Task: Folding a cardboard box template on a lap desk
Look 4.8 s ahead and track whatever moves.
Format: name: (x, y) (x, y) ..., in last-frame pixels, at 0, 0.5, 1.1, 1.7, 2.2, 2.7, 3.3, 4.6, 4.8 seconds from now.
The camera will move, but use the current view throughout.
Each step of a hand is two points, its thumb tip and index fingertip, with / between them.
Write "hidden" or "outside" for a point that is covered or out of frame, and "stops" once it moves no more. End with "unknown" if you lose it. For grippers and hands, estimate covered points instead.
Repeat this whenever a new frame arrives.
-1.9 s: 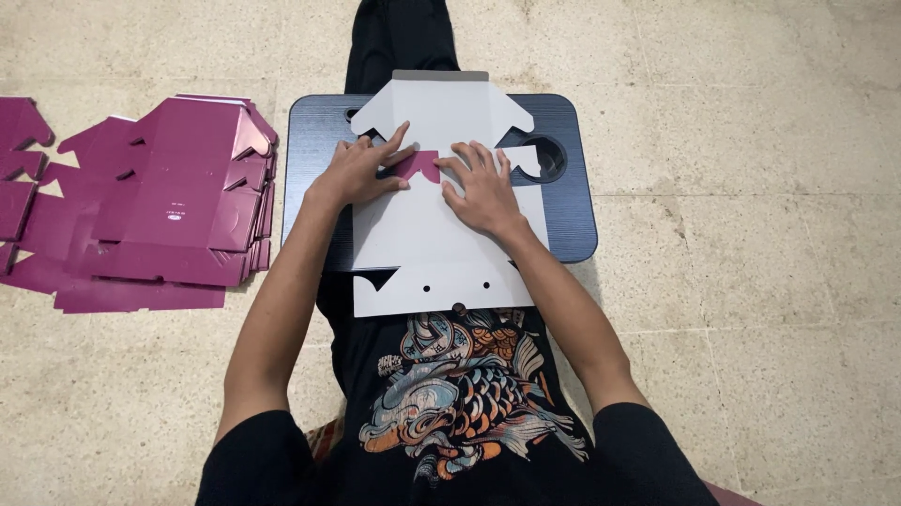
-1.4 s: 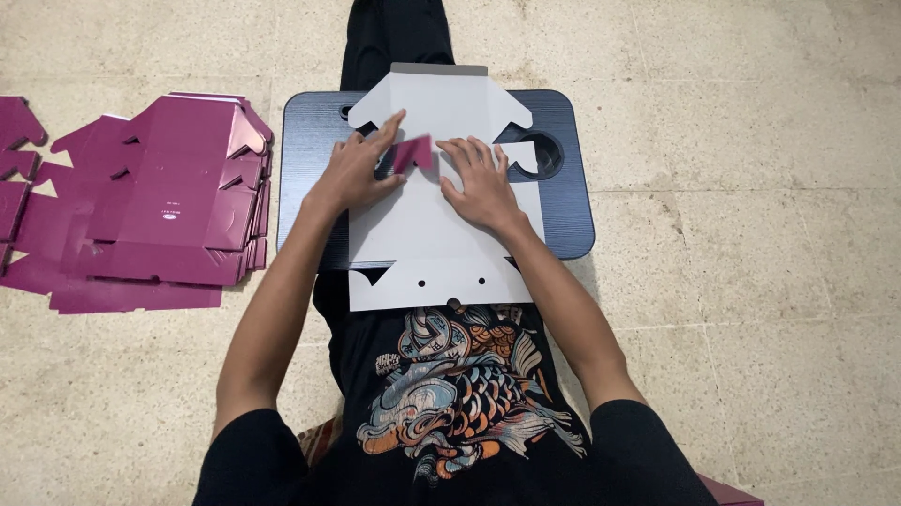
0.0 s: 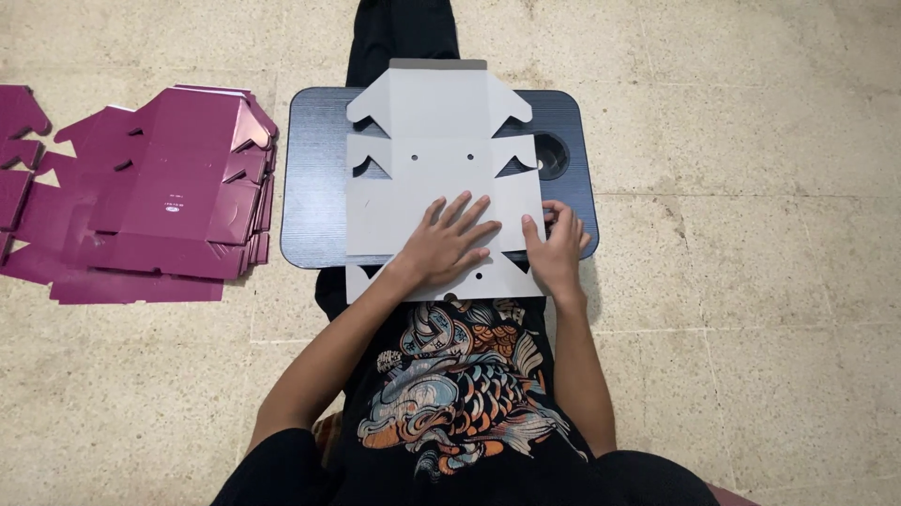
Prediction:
left hand: (491, 252)/(498, 223) (469, 224)/(477, 196) (472, 228)/(471, 192) (475, 222)/(472, 186) (479, 228)/(473, 187) (466, 217)/(473, 185) (469, 223)/(474, 186) (479, 226)/(473, 184) (481, 223)/(473, 183)
right hand: (524, 221)/(544, 208) (480, 217)/(489, 195) (495, 173)/(495, 160) (487, 180)/(509, 128) (490, 220)/(528, 157) (488, 170)/(524, 117) (484, 211)/(523, 158) (486, 180)/(533, 128) (479, 167)/(527, 116)

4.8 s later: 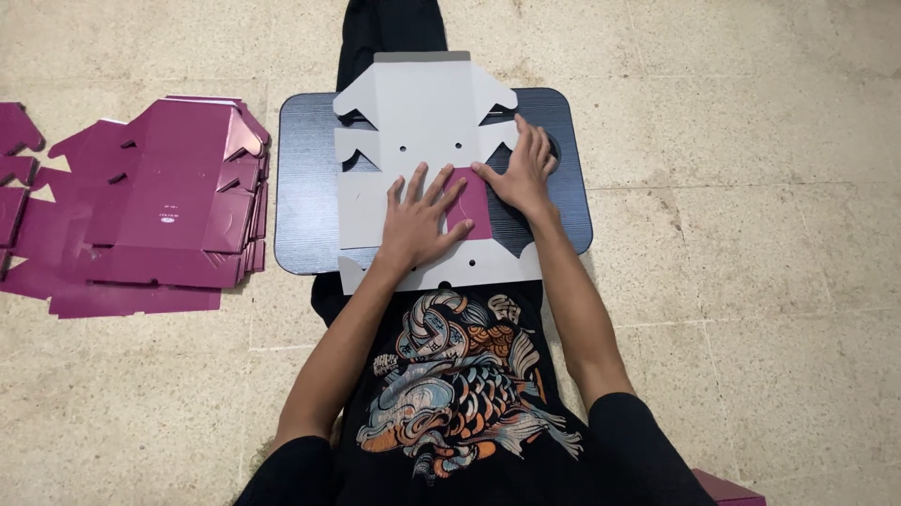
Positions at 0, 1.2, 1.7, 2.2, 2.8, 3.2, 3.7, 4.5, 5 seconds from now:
left hand: (475, 222)/(466, 182) (474, 221)/(468, 182) (472, 216)/(466, 180) (474, 218)/(467, 180) (475, 216)/(466, 180) (473, 216)/(466, 181) (468, 211)/(466, 180) (460, 206)/(470, 179) (462, 206)/(466, 180)
right hand: (472, 167)/(517, 114) (477, 169)/(507, 122) (483, 233)/(500, 172) (483, 166)/(513, 120) (482, 218)/(503, 151) (473, 210)/(501, 149) (466, 223)/(498, 154) (477, 169)/(514, 120) (480, 226)/(515, 153)

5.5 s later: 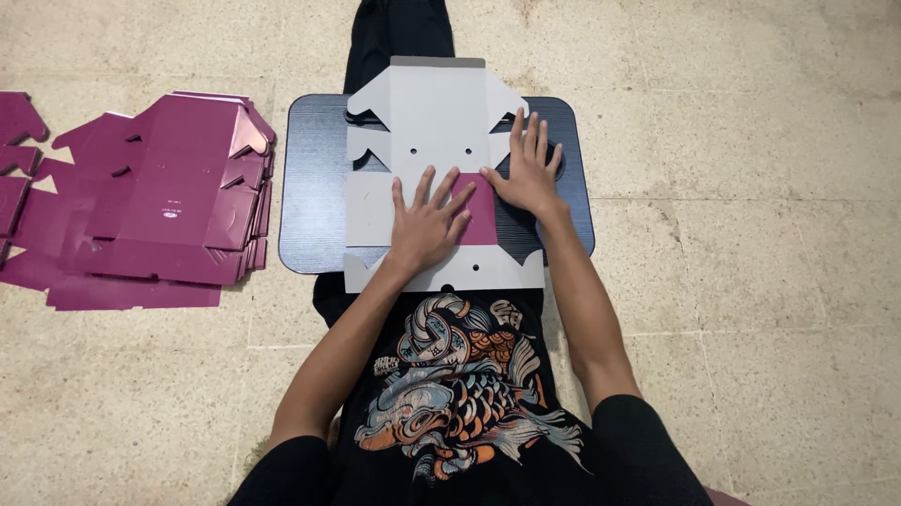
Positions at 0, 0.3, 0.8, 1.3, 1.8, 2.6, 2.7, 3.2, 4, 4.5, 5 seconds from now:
right hand: (478, 171)/(517, 110) (478, 208)/(520, 144) (438, 287)/(432, 288) (443, 227)/(455, 188) (445, 221)/(458, 180) (449, 216)/(443, 191) (449, 216)/(444, 190) (449, 228)/(434, 219) stops

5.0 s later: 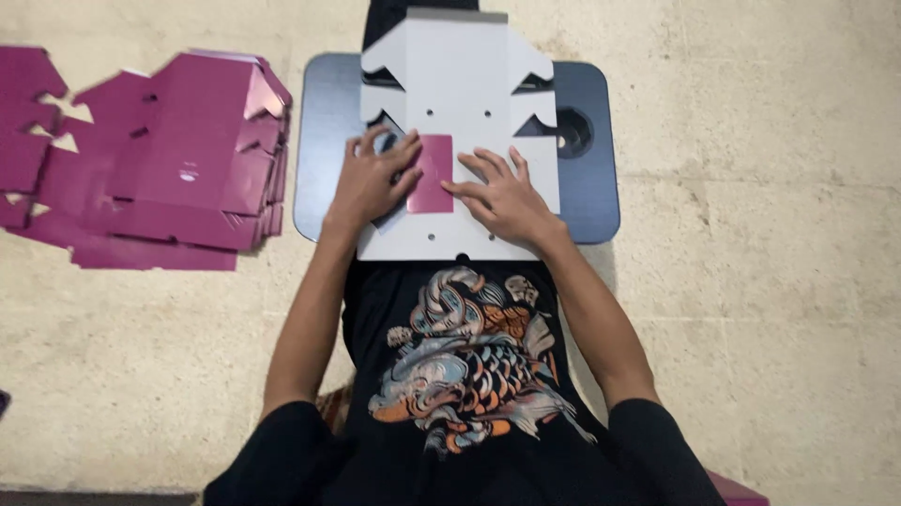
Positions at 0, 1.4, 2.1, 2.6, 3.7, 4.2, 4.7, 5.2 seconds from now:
left hand: (415, 170)/(422, 141) (415, 178)/(422, 145) (414, 165)/(422, 145) (420, 195)/(424, 147) (422, 204)/(425, 141) (412, 172)/(424, 141) (424, 203)/(424, 143) (415, 181)/(426, 152)

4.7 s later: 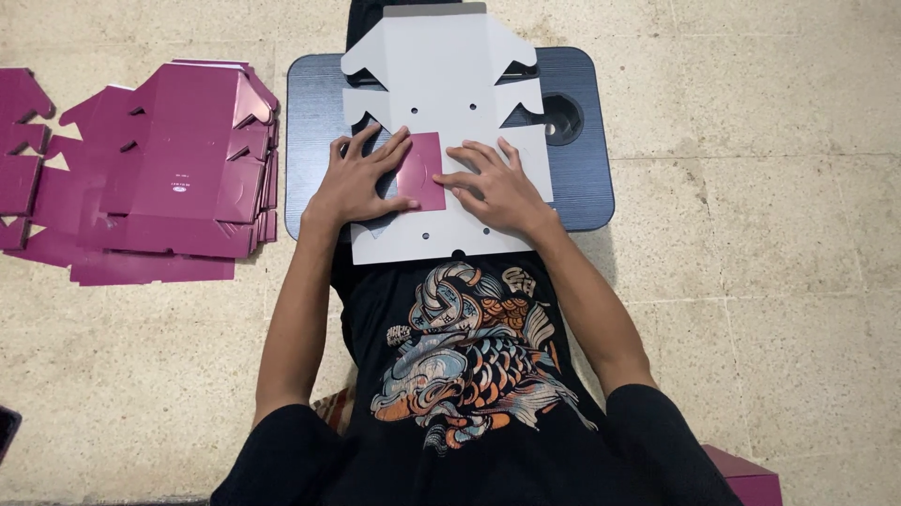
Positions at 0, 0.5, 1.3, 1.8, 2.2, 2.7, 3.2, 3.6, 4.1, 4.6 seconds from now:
left hand: (416, 201)/(413, 141) (406, 179)/(416, 149) (414, 192)/(415, 149) (412, 192)/(417, 145) (417, 199)/(418, 144) (419, 207)/(419, 145) (416, 187)/(418, 145) (418, 202)/(421, 146) (416, 188)/(420, 148) (414, 184)/(418, 147)
right hand: (454, 191)/(437, 184) (453, 189)/(437, 182) (453, 189)/(436, 180) (454, 190)/(439, 180) (456, 189)/(442, 179) (458, 187)/(443, 177) (461, 186)/(456, 152) (445, 208)/(438, 175) (447, 201)/(438, 176) (446, 199)/(437, 174)

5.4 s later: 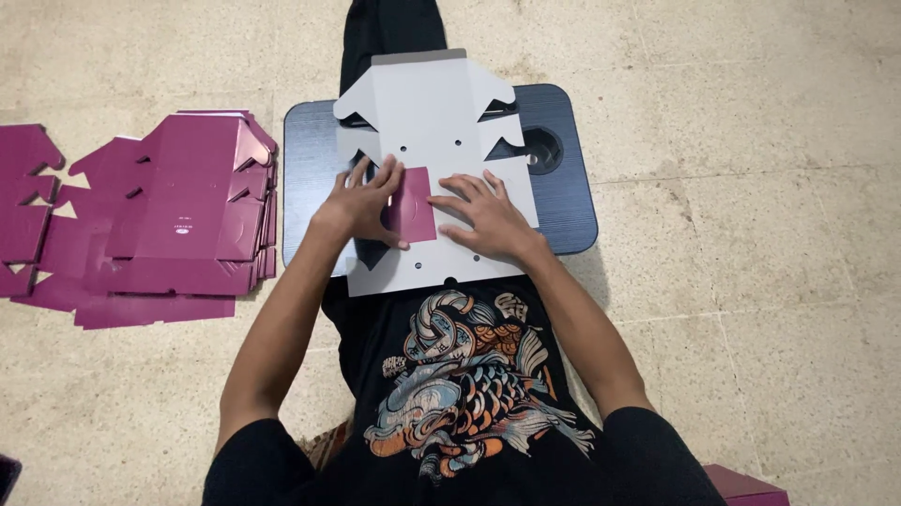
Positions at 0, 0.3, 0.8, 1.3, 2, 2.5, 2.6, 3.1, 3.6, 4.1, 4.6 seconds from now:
left hand: (402, 250)/(403, 166) (440, 261)/(453, 226) (420, 302)/(418, 229) (401, 259)/(398, 209) (424, 230)/(438, 201) (425, 230)/(435, 204) (424, 231)/(437, 206) (424, 233)/(438, 211) (439, 234)/(437, 214) (427, 234)/(441, 209) (440, 235)/(425, 187)
right hand: (440, 226)/(431, 203) (460, 209)/(437, 187) (452, 215)/(435, 195) (464, 261)/(449, 239) (473, 208)/(460, 194) (432, 235)/(452, 175) (435, 236)/(451, 176) (433, 242)/(442, 181) (436, 238)/(447, 179) stops

